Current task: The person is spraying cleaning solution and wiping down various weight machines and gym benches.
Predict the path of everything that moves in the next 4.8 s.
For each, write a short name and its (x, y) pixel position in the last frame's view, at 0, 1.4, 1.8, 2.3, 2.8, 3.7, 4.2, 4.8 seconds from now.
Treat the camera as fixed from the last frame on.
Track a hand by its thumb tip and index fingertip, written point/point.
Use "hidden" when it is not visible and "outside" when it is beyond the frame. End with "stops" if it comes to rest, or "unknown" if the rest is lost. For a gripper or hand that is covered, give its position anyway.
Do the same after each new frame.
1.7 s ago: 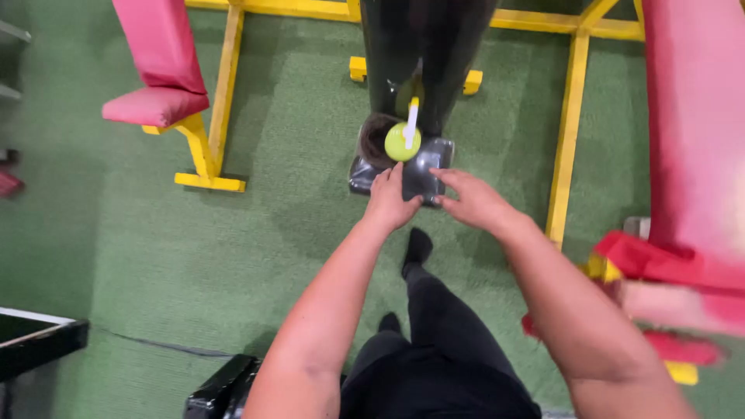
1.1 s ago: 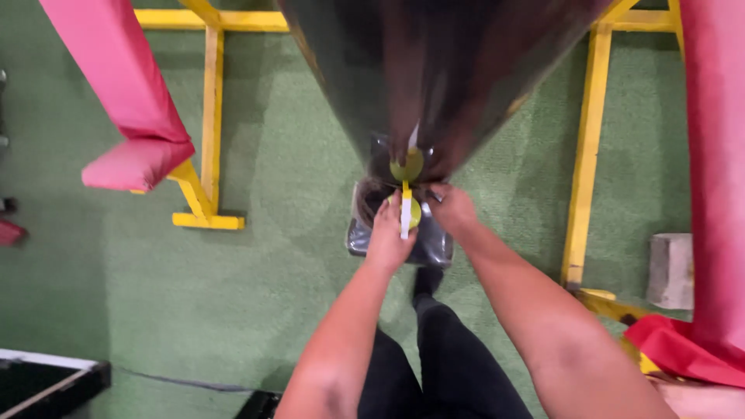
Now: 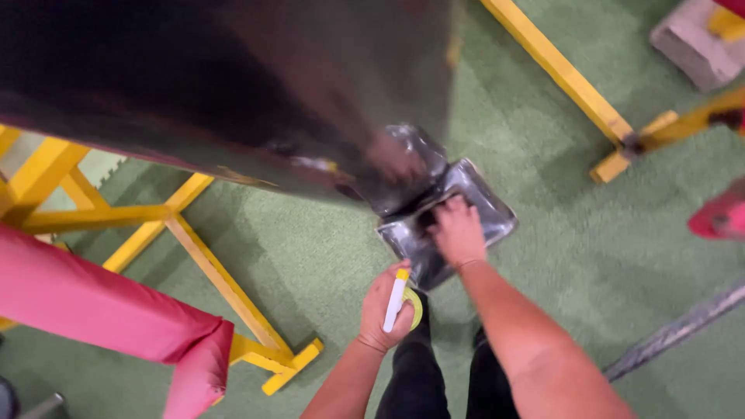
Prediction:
green spray bottle with white nozzle: (409, 306) (407, 324) (401, 322) (390, 330) (404, 339) (471, 336) (457, 359) (475, 355)
dark gray-brown cloth: (433, 219) (399, 221) (439, 207) (463, 180) (420, 223) (493, 222) (410, 274) (470, 254)
left hand: (403, 302)/(406, 270) (407, 293)/(403, 279) (400, 289)/(398, 276) (391, 293)/(386, 280) (402, 299)/(396, 287) (453, 300)/(445, 285) (436, 337)/(427, 321) (459, 323)/(451, 307)
right hand: (433, 230)/(439, 211) (403, 243)/(393, 219) (427, 220)/(421, 203) (468, 195)/(463, 177) (434, 231)/(413, 221) (516, 237)/(493, 230) (429, 303)/(407, 302) (500, 277)/(477, 281)

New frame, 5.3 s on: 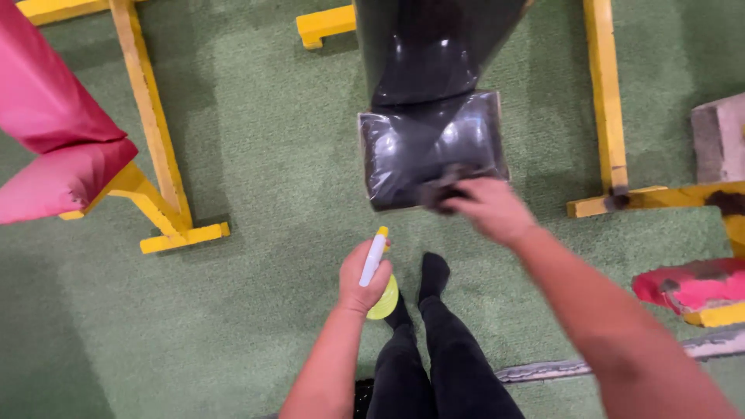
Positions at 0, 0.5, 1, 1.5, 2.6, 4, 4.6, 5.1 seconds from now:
green spray bottle with white nozzle: (385, 297) (407, 286) (406, 267) (398, 265) (502, 307) hidden hidden hidden
dark gray-brown cloth: (448, 191) (418, 163) (448, 128) (374, 140) (671, 113) hidden hidden hidden
left hand: (384, 261)/(386, 244) (403, 252)/(407, 234) (405, 229)/(406, 211) (397, 225)/(395, 208) (523, 213)/(517, 148) unknown
right hand: (463, 211)/(453, 196) (415, 192)/(405, 165) (458, 136)/(439, 115) (369, 158)/(356, 143) (721, 105)/(655, 91) unknown

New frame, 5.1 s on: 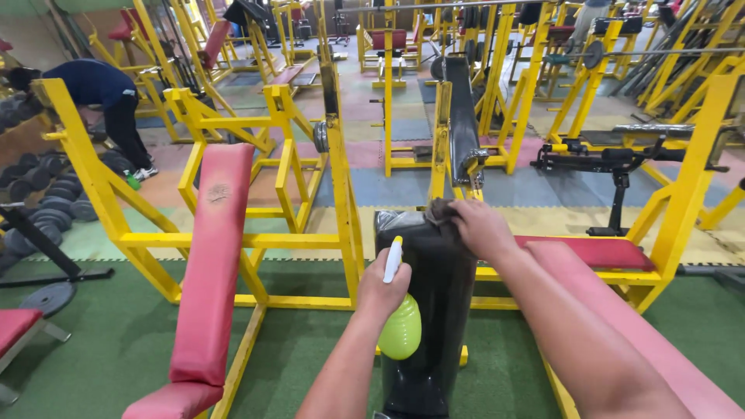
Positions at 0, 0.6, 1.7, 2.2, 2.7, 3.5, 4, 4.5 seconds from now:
green spray bottle with white nozzle: (399, 324) (367, 331) (406, 322) (404, 320) (383, 322) (379, 317) (396, 334) (437, 363)
dark gray-brown cloth: (441, 213) (365, 226) (450, 248) (420, 227) (388, 216) (378, 216) (434, 276) (456, 285)
left hand: (402, 264)/(398, 254) (362, 269)/(357, 265) (411, 262)/(406, 259) (407, 262)/(406, 254) (388, 265)/(388, 258) (376, 259)/(377, 254) (396, 274)/(395, 268) (439, 298)/(433, 291)
right hand: (454, 219)/(451, 206) (370, 228)/(369, 220) (456, 273)/(439, 257) (431, 239)/(415, 221) (396, 212)/(392, 205) (385, 211)/(381, 206) (440, 307)/(417, 300) (453, 316)/(434, 295)

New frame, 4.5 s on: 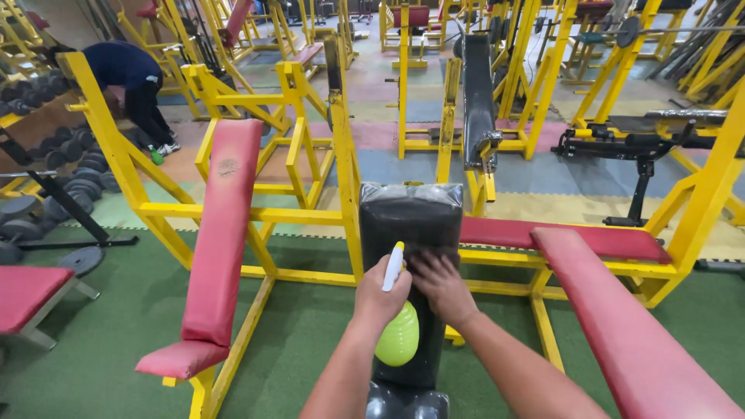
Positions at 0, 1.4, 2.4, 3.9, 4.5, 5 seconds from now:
green spray bottle with white nozzle: (397, 332) (395, 324) (362, 367) (397, 333) (371, 367) (364, 372)
dark gray-brown cloth: (431, 261) (452, 251) (410, 294) (463, 249) (392, 283) (366, 295)
left hand: (404, 270)/(401, 264) (408, 275)/(411, 268) (368, 319)/(371, 311) (408, 284)/(403, 283) (372, 327)/(372, 315) (360, 335)/(357, 324)
right hand: (426, 291)/(408, 270) (434, 267)/(460, 245) (407, 319)/(399, 292) (469, 259)/(474, 237) (407, 302)/(391, 282) (376, 318)/(368, 297)

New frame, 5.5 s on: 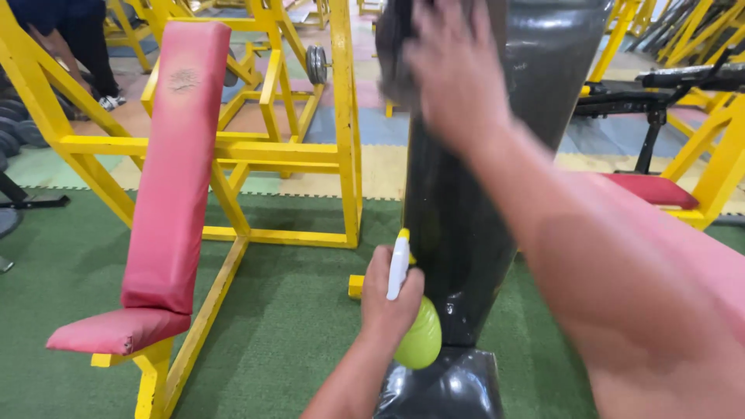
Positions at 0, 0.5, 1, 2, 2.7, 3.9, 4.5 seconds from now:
green spray bottle with white nozzle: (419, 331) (430, 362) (461, 339) (484, 353) (451, 388) outside outside
dark gray-brown cloth: (402, 49) (442, 260) (471, 191) (533, 220) (539, 138) (367, 347) (515, 344)
left hand: (412, 270)/(401, 258) (430, 303)/(421, 292) (459, 274)/(454, 253) (490, 291)/(482, 274) (453, 328)/(447, 309) (399, 361)/(395, 349) (423, 370)/(418, 360)
right hand: (427, 77)/(413, 53) (466, 284)/(446, 263) (486, 215)/(480, 179) (518, 241)/(529, 216) (523, 180)/(533, 152) (375, 370)/(369, 359) (515, 360)/(517, 353)

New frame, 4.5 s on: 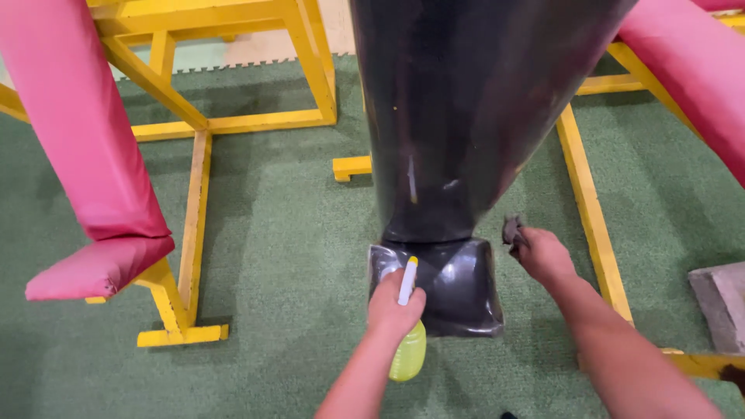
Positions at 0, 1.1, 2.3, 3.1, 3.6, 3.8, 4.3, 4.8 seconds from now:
green spray bottle with white nozzle: (409, 348) (387, 316) (438, 328) (734, 401) outside outside outside outside
dark gray-brown cloth: (513, 235) outside (443, 135) outside outside outside outside outside
left hand: (417, 289)/(412, 275) (392, 249)/(388, 226) (440, 253)/(433, 229) (744, 288)/(710, 241) outside outside outside outside
right hand: (512, 251)/(514, 243) (408, 78)/(392, 37) (459, 169)/(445, 146) outside outside outside outside outside

